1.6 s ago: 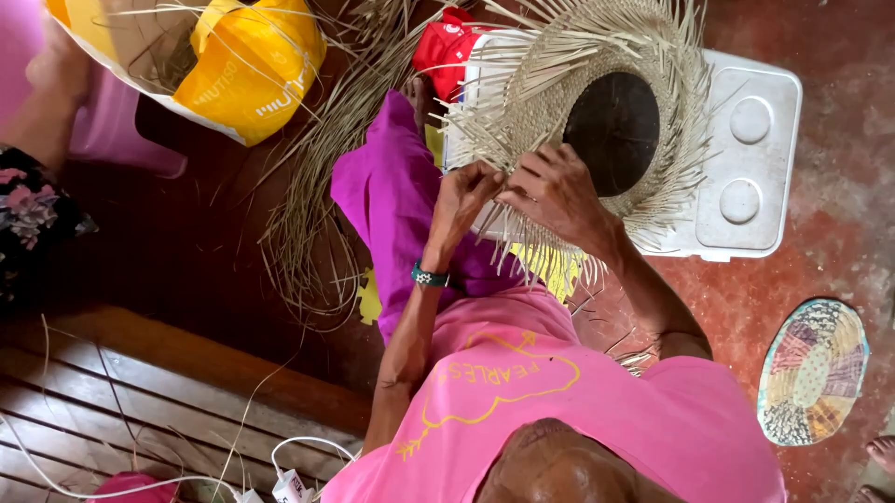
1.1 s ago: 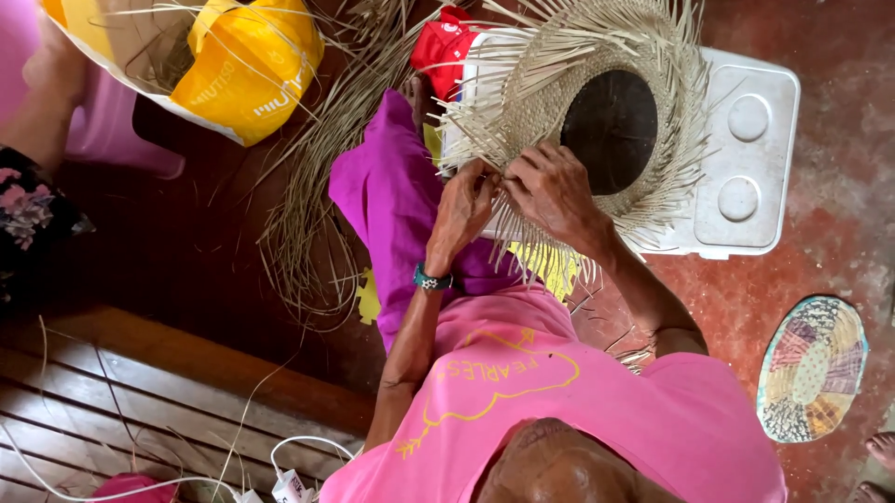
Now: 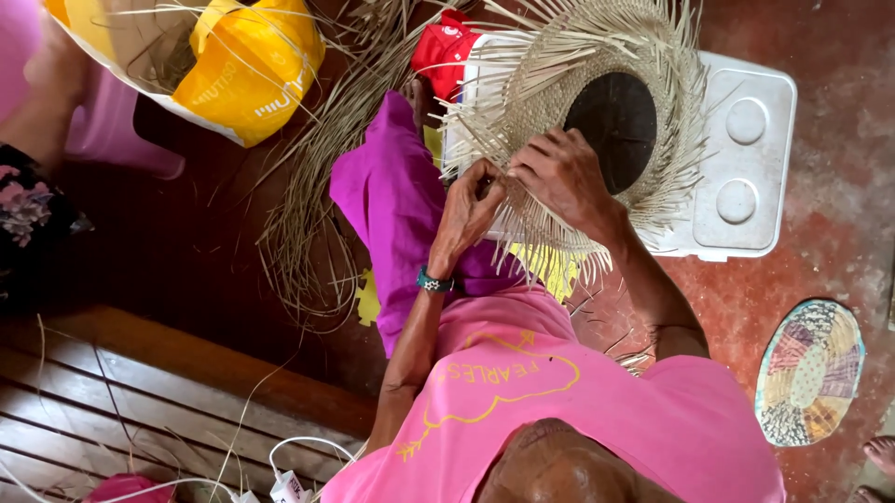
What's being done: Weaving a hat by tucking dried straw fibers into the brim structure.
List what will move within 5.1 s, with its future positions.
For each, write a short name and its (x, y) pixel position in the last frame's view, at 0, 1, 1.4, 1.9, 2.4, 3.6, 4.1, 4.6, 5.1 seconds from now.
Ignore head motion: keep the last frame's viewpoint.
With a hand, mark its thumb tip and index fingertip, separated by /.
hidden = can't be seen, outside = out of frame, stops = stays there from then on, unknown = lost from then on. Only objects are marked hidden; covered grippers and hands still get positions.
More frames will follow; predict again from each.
partly woven straw hat: (587, 126) (594, 125) (598, 111) (600, 108) (599, 108) (589, 117) (578, 153) (580, 175) (586, 170)
left hand: (503, 183)/(504, 185) (502, 170)/(496, 178) (502, 164)/(496, 172) (504, 164)/(498, 170) (504, 164)/(500, 168) (508, 169)/(502, 182) (509, 168)/(493, 179) (508, 164)/(504, 174) (503, 161)/(505, 170)
right hand: (510, 170)/(519, 168) (589, 100)/(592, 100) (579, 84)/(578, 88) (577, 85)/(577, 87) (583, 81)/(577, 84) (531, 158)/(523, 149) (535, 149)/(523, 140) (516, 163)/(497, 148) (509, 158)/(514, 160)

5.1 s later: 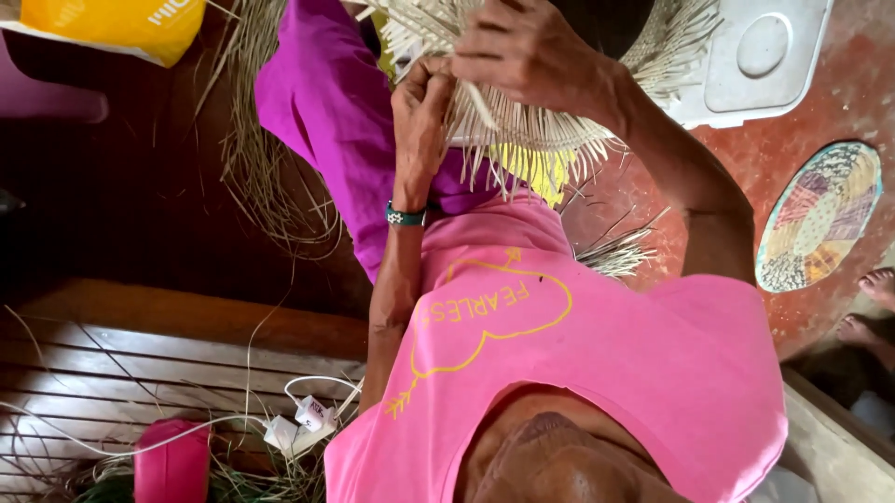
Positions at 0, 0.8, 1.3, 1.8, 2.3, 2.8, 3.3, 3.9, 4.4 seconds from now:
partly woven straw hat: (557, 63) (557, 70) (553, 75) (551, 72) (545, 74) (546, 73) (546, 74) (542, 75) (541, 82)
left hand: (446, 67)/(453, 78) (457, 72)/(458, 90) (458, 72)/(458, 99) (458, 63)/(447, 101) (454, 66)/(455, 95) (467, 58)/(460, 73) (461, 69)/(454, 74) (445, 59)/(448, 87) (443, 76)/(446, 87)
right hand: (454, 62)/(459, 64) (452, 65)/(471, 61) (464, 45)/(461, 44) unknown

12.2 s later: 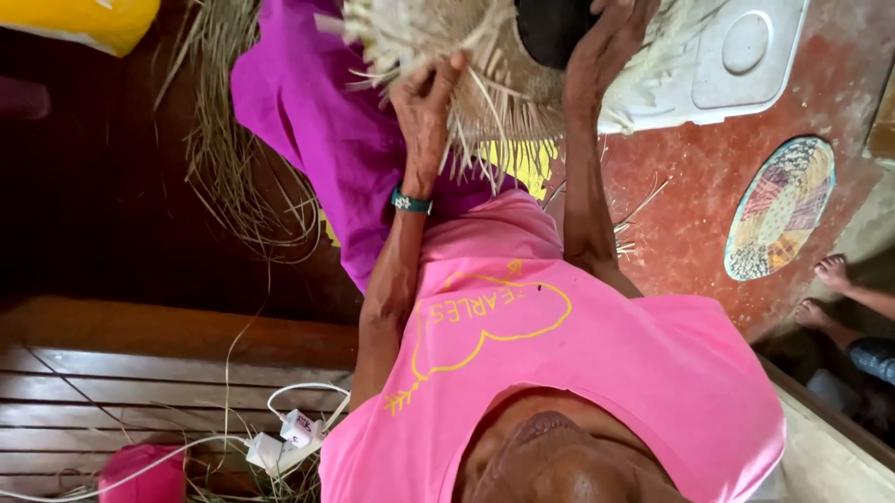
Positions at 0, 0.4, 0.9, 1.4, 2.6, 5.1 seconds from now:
left hand: (461, 61)/(437, 105) (450, 58)/(439, 98) (446, 73)/(444, 72) (407, 85)/(404, 88) (431, 76)/(432, 91) (433, 71)/(433, 86)
right hand: (630, 0)/(605, 17) (627, 10)/outside (459, 70)/(449, 57) (442, 52)/(451, 57) (436, 105)/(426, 105) (451, 65)/(447, 71)

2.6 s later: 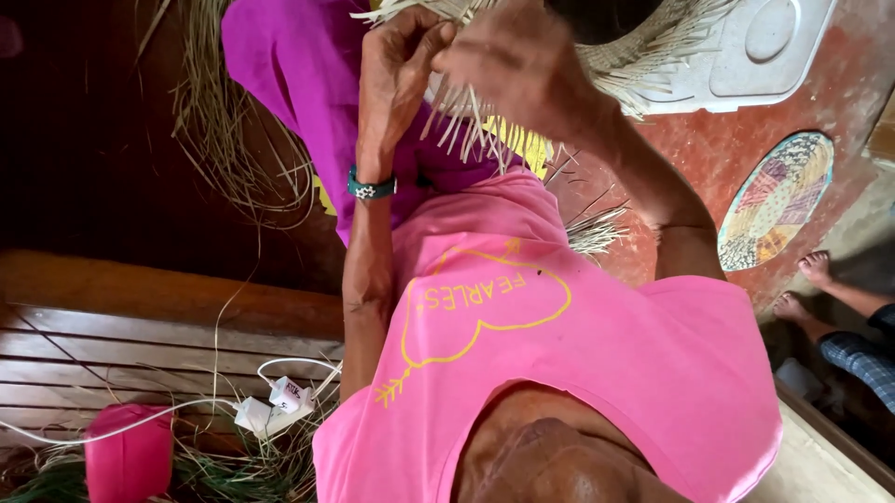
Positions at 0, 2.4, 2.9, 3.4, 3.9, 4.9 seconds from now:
left hand: (448, 30)/(447, 47) (450, 24)/(449, 42) (450, 26)/(453, 33) (453, 23)/(469, 31) (447, 29)/(456, 20) (460, 21)/(452, 53)
right hand: (451, 63)/(441, 62) (471, 19)/(466, 26) (479, 10)/(462, 11) (467, 14)/(460, 17) (463, 9)/(486, 16) (488, 10)/(453, 9)

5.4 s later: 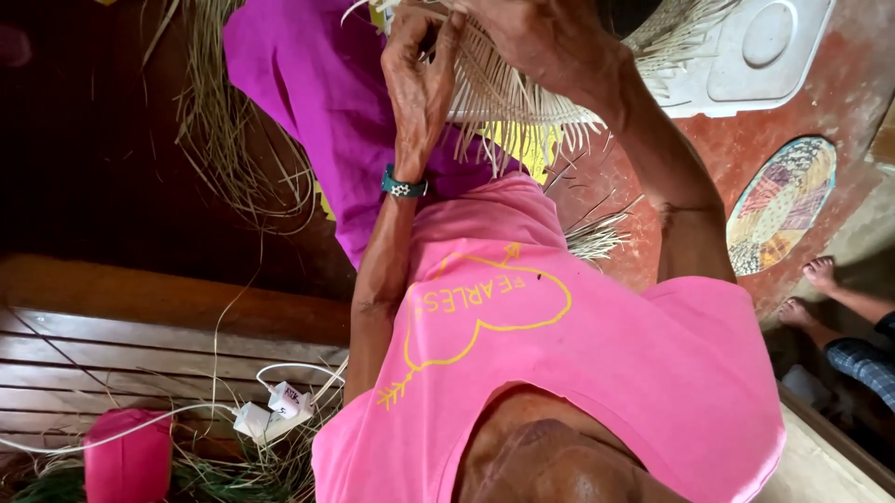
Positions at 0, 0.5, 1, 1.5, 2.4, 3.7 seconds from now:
partly woven straw hat: (557, 53) (559, 42) (562, 37) (566, 33) (569, 27) (568, 34)
left hand: (459, 17)/(453, 43) (454, 23)/(455, 7) (460, 15)/(455, 48) (455, 13)/(438, 62) (465, 25)/(454, 18) (440, 27)/(448, 34)

